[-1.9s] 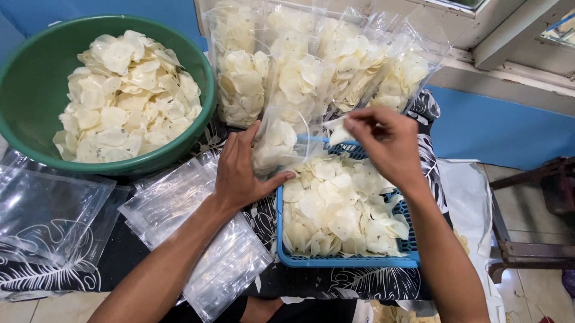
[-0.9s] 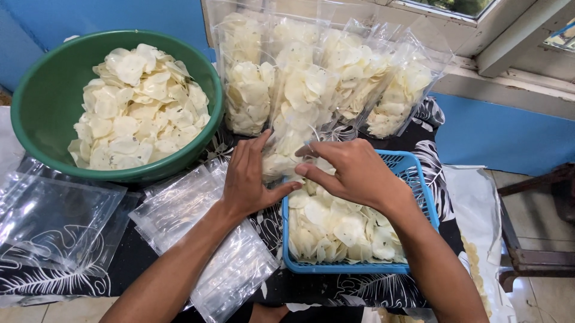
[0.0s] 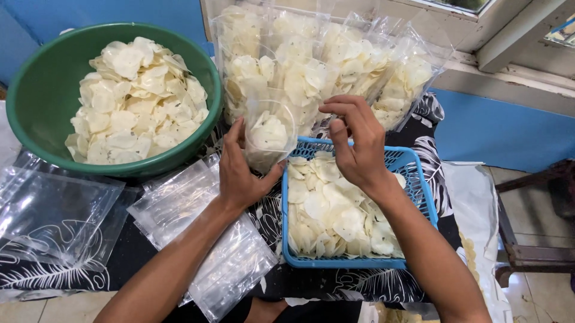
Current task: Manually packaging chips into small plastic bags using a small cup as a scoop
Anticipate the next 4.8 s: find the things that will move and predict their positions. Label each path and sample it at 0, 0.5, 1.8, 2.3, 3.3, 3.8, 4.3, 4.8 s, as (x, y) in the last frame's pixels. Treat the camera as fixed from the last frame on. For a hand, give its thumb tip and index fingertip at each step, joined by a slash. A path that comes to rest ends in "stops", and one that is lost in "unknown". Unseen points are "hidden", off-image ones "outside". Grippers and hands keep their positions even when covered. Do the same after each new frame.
clear plastic bag of chips: (269, 135) (272, 136) (286, 134) (285, 134) (284, 136) (282, 133) (272, 133) (272, 134)
left hand: (286, 162)/(243, 119) (282, 163)/(254, 124) (284, 158)/(256, 124) (284, 157)/(258, 124) (285, 159)/(260, 124) (283, 157)/(252, 121) stops
right hand: (333, 118)/(319, 110) (333, 168)/(334, 162) (320, 113)/(318, 101) (311, 119)/(312, 116) (299, 131)/(298, 133) (317, 117)/(293, 112) (306, 165)/(307, 159) (324, 140)/(322, 121)

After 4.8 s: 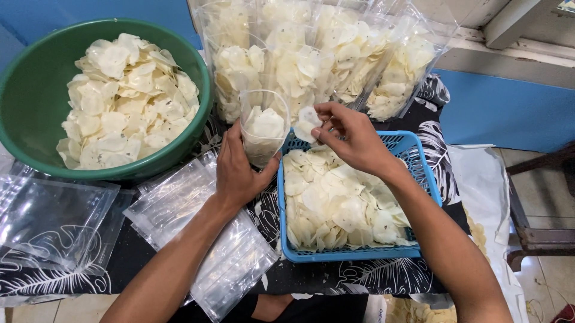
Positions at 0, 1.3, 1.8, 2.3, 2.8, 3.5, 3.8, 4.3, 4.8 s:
clear plastic bag of chips: (264, 128) (273, 123) (264, 128) (266, 129) (266, 128) (273, 128) (276, 129) (277, 128) (272, 131)
thin white chip: hidden hidden hidden hidden (310, 153) (333, 88) (302, 86) hidden hidden
right hand: (319, 131)/(315, 112) (301, 94)/(291, 92) (323, 134)/(326, 138) (327, 151)/(324, 149) (324, 148)/(326, 144) (351, 90)/(346, 69) (306, 90)/(303, 64) (320, 114)/(293, 104) (275, 138)/(292, 107)

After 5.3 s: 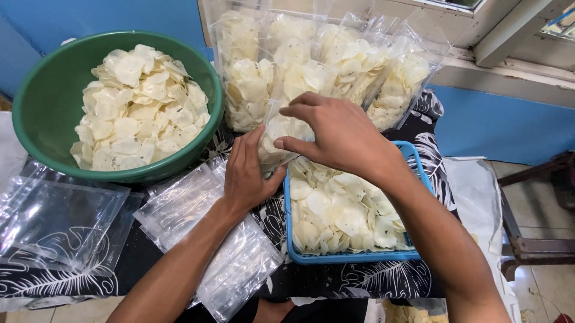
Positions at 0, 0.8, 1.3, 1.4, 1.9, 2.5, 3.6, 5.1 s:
clear plastic bag of chips: (280, 133) (275, 134) (275, 133) (274, 132) (279, 133) (282, 133) (277, 137) (297, 81)
thin white chip: hidden hidden (325, 146) (326, 148) (336, 123) (293, 105) hidden hidden
left hand: (284, 159)/(265, 125) (286, 157)/(261, 122) (285, 156)/(260, 124) (284, 155)/(260, 124) (286, 156)/(263, 125) (283, 162)/(261, 125) (284, 158)/(265, 124) (325, 116)/(282, 89)
right hand: (281, 143)/(288, 119) (316, 155)/(313, 152) (333, 144)/(328, 148) (334, 152)/(329, 153) (338, 135)/(335, 133) (312, 112)/(303, 105) (280, 153)/(286, 130) (335, 137)/(339, 99)

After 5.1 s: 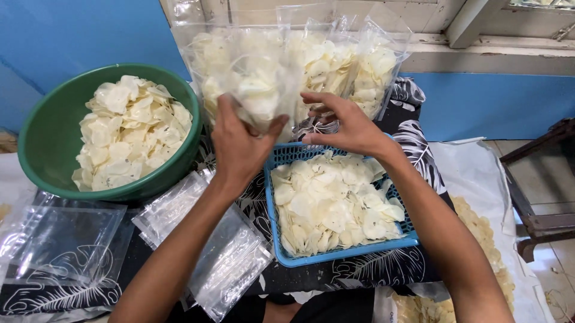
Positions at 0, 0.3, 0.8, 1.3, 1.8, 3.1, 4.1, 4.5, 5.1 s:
clear plastic bag of chips: (258, 88) (334, 75) (323, 88) (313, 87) stops
clear plastic zip bag: hidden hidden hidden (204, 240) (201, 253) (247, 143) (231, 103) (222, 104) (219, 101)
left hand: (287, 116)/(244, 98) (336, 110)/(308, 87) (317, 118)/(306, 104) (183, 225)/(143, 215) (173, 241)/(154, 232) (254, 123)/(231, 141) (283, 132)/(280, 115) (283, 128)/(268, 133) (265, 131)/(261, 148)
right hand: (303, 135)/(303, 98) (335, 119)/(341, 110) (336, 128)/(342, 100) (338, 94)/(342, 74) (205, 205)/(189, 186) (268, 161)/(273, 116) (279, 146)/(272, 98) (277, 155)/(268, 111) (290, 104)/(280, 100)

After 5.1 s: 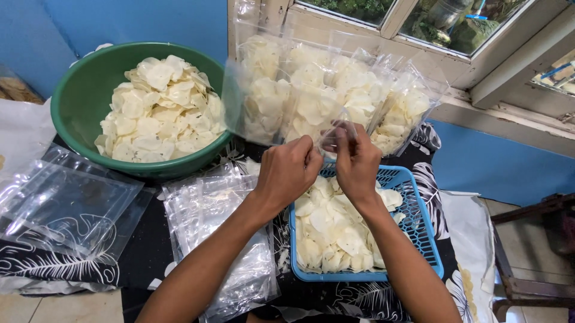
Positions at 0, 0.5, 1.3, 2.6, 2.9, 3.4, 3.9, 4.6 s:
clear plastic zip bag: (283, 109) (266, 97) (341, 161) (308, 179) (304, 148) (295, 160) (283, 161) (287, 162)
left hand: (312, 147)/(304, 163) (313, 143)/(303, 157) (369, 235)/(365, 227) (316, 191)/(329, 165) (306, 172)/(289, 122) (312, 190)/(282, 135) (302, 193)/(267, 137) (307, 191)/(274, 139)
right hand: (342, 128)/(332, 122) (319, 140)/(320, 125) (339, 128)/(316, 114) (311, 187)/(299, 187) (396, 179)/(365, 162) (311, 227)/(307, 192) (328, 186)/(322, 181) (333, 157)/(332, 155)

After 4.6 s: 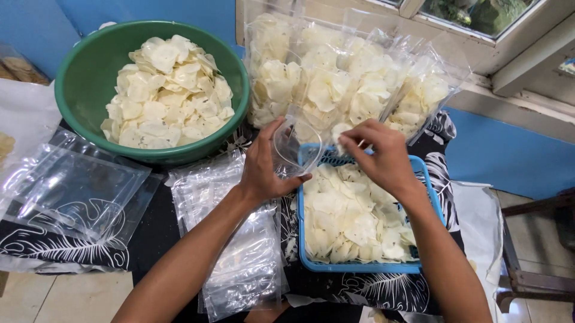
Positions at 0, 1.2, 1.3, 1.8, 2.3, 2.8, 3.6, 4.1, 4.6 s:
clear plastic zip bag: (297, 145) (306, 141) (309, 149) (315, 153) (321, 155) (310, 149) (310, 151) (314, 150) (296, 143)
round white chip: hidden hidden hidden (373, 126) (343, 144) hidden hidden hidden hidden
round white chip: hidden hidden hidden hidden hidden hidden (372, 131) (340, 131) hidden
left hand: (317, 175)/(285, 121) (324, 178)/(280, 114) (324, 181)/(281, 118) (330, 180)/(299, 121) (335, 180)/(303, 123) (327, 174)/(295, 121) (329, 176)/(298, 125) (332, 177)/(301, 123) (321, 169)/(282, 118)
right hand: (346, 142)/(344, 140) (356, 208)/(353, 194) (350, 203)/(351, 194) (387, 118)/(385, 114) (340, 112)/(346, 109) (345, 188)/(349, 174) (383, 120)/(386, 119) (353, 121)/(353, 131) (369, 124)/(356, 137)

